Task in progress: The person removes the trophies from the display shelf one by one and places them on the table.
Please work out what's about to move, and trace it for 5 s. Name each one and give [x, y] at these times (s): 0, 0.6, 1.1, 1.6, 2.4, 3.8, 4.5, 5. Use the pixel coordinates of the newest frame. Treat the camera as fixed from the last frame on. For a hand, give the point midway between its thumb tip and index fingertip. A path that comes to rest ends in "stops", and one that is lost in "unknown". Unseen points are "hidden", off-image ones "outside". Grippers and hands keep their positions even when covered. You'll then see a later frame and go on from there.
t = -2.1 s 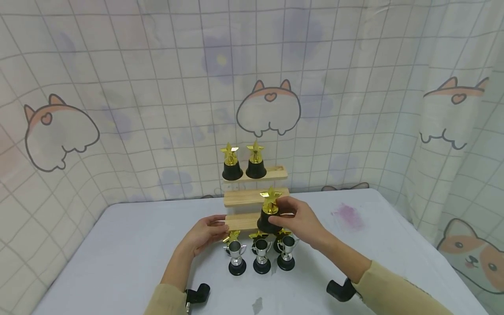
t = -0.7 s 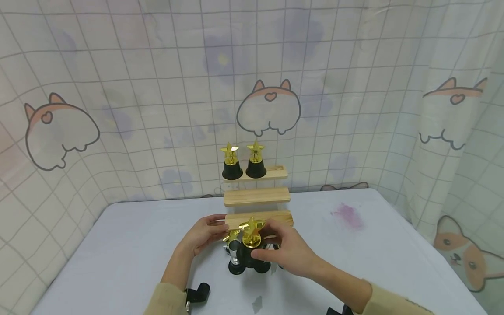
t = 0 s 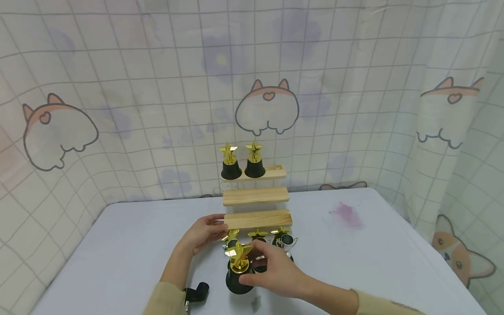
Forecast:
gold star trophy with black base: [239, 269] [237, 283] stops
right hand: [241, 261] [237, 273] [236, 279] [235, 275] [234, 276] [260, 196] [264, 167] [261, 159]

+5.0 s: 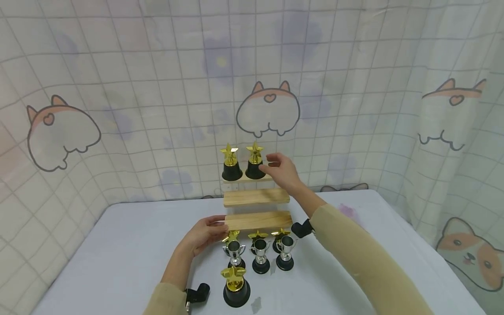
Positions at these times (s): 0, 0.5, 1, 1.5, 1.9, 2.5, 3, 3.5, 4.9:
gold star trophy with black base: [255, 162] [255, 161] [256, 161] [257, 162] [259, 166] [264, 181] [266, 194] [268, 209] [274, 252]
right hand: [261, 160] [256, 161] [256, 160] [257, 161] [259, 166] [263, 180] [265, 192] [268, 206] [275, 247]

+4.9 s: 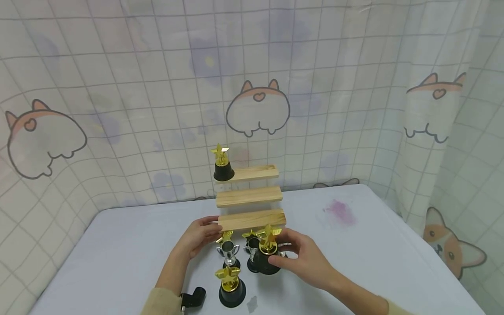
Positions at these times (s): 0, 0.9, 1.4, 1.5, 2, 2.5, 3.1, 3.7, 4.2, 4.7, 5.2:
gold star trophy with black base: [268, 250] [263, 274] [263, 283] stops
right hand: [268, 246] [262, 267] [261, 274] [261, 274] [259, 272] [272, 258] [264, 221] [245, 180] [235, 168] [225, 162] [222, 162]

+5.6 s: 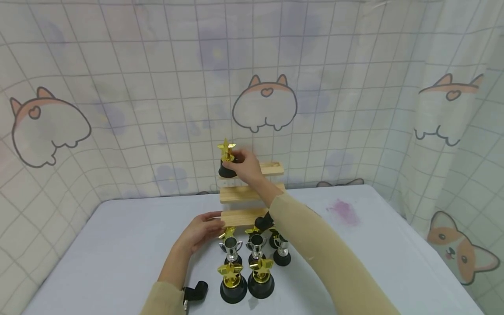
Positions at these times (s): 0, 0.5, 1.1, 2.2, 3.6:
gold star trophy with black base: [228, 159] [233, 163] [248, 179] [276, 212] [294, 263]
right hand: [228, 158] [233, 160] [247, 176] [274, 209] [290, 255]

